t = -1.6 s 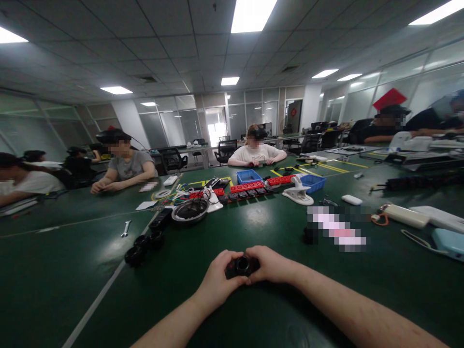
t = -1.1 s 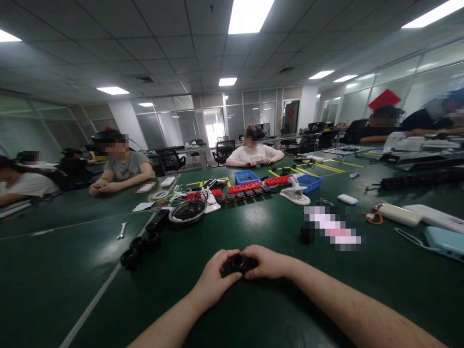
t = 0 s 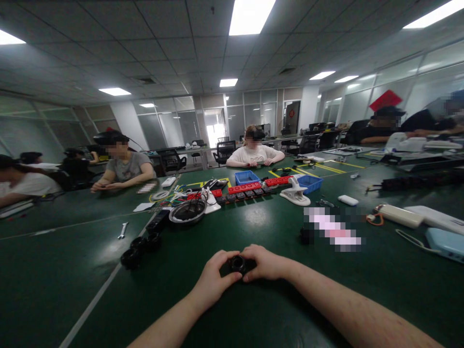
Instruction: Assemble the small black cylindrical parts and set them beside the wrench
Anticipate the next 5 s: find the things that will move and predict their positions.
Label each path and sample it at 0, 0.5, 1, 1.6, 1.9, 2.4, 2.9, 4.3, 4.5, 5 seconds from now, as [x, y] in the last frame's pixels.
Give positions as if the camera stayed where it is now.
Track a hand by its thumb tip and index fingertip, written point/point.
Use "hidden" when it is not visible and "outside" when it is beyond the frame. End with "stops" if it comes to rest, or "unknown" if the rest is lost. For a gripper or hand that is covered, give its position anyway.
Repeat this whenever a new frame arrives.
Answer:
right hand: [244, 284]/[241, 267] [243, 285]/[239, 267] [233, 283]/[238, 260] [234, 278]/[242, 263] [247, 285]/[241, 268] [232, 280]/[240, 260] [239, 281]/[245, 267] [242, 283]/[244, 266] [234, 278]/[243, 262] [241, 282]/[243, 266]

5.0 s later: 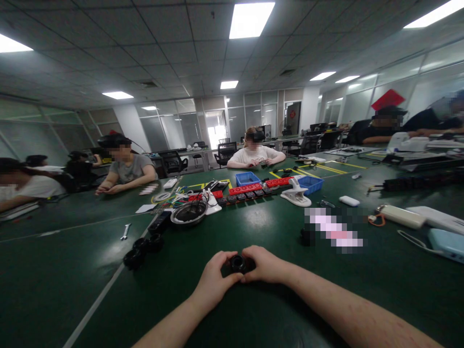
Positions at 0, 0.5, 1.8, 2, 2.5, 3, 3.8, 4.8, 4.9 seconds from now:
right hand: [242, 282]/[244, 266] [245, 281]/[242, 267] [239, 284]/[238, 263] [246, 281]/[244, 267] [239, 284]/[238, 261] [238, 275]/[242, 262] [235, 280]/[240, 261] [230, 277]/[234, 254] [231, 270]/[234, 251]

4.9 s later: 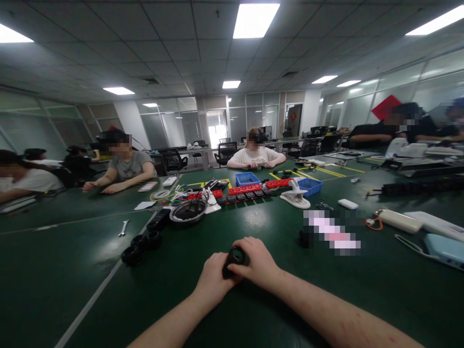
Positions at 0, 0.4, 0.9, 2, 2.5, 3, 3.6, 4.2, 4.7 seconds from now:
black threaded cylindrical fitting: [228, 270] [224, 263] [157, 265] [142, 259] [142, 259] hidden hidden hidden hidden
black ring nut: [238, 256] [247, 252] [244, 256] [239, 262] [181, 254] [131, 246] [142, 249] hidden hidden
left hand: [239, 274]/[236, 264] [232, 273]/[224, 259] [167, 269]/[152, 257] [238, 275]/[229, 242] [186, 260]/[186, 247] [141, 243]/[134, 235] [148, 252]/[145, 238] [166, 250]/[156, 229] [233, 298]/[229, 254]
right hand: [230, 269]/[233, 251] [243, 260]/[243, 245] [241, 265]/[239, 245] [237, 263]/[234, 239] [240, 255]/[238, 249] [240, 254]/[237, 252] [240, 258]/[238, 259] [239, 255]/[237, 255] [298, 235]/[300, 224]

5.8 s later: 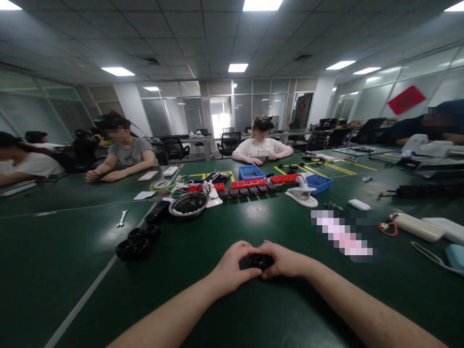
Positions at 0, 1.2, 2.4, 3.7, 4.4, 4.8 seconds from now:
left hand: [260, 271]/[264, 251] [256, 276]/[258, 261] [251, 269]/[251, 256] [252, 271]/[253, 253] [251, 269]/[253, 251] [252, 267]/[254, 253]
right hand: [263, 279]/[249, 261] [260, 282]/[257, 270] [249, 276]/[252, 258] [256, 274]/[255, 262] [254, 274]/[256, 262] [251, 276]/[252, 258]

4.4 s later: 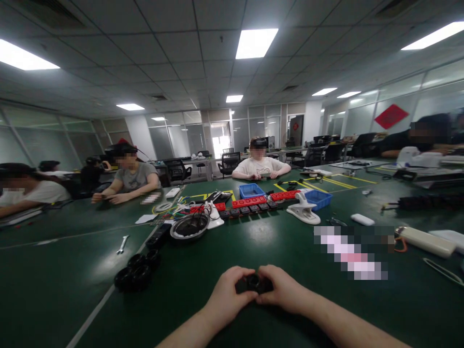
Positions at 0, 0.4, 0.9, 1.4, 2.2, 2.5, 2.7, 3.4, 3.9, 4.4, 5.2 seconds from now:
black cylindrical fitting with nut: [254, 284] [253, 284] [254, 283] [253, 287] [252, 291] [239, 290] [227, 288] [227, 296] [231, 297] stops
left hand: [254, 295]/[256, 275] [256, 293]/[256, 277] [255, 292]/[256, 277] [255, 295]/[255, 275] [255, 302]/[255, 283] [244, 301]/[240, 282] [232, 300]/[231, 282] [232, 306]/[230, 287] [234, 311]/[234, 290] [232, 310]/[234, 287] [232, 312]/[231, 293]
right hand: [258, 302]/[260, 287] [256, 304]/[255, 283] [258, 302]/[256, 286] [257, 305]/[250, 287] [258, 309]/[250, 295] [239, 302]/[246, 290] [228, 305]/[234, 283] [227, 309]/[234, 291] [232, 318]/[235, 303] [236, 319]/[233, 303] [234, 321]/[226, 297]

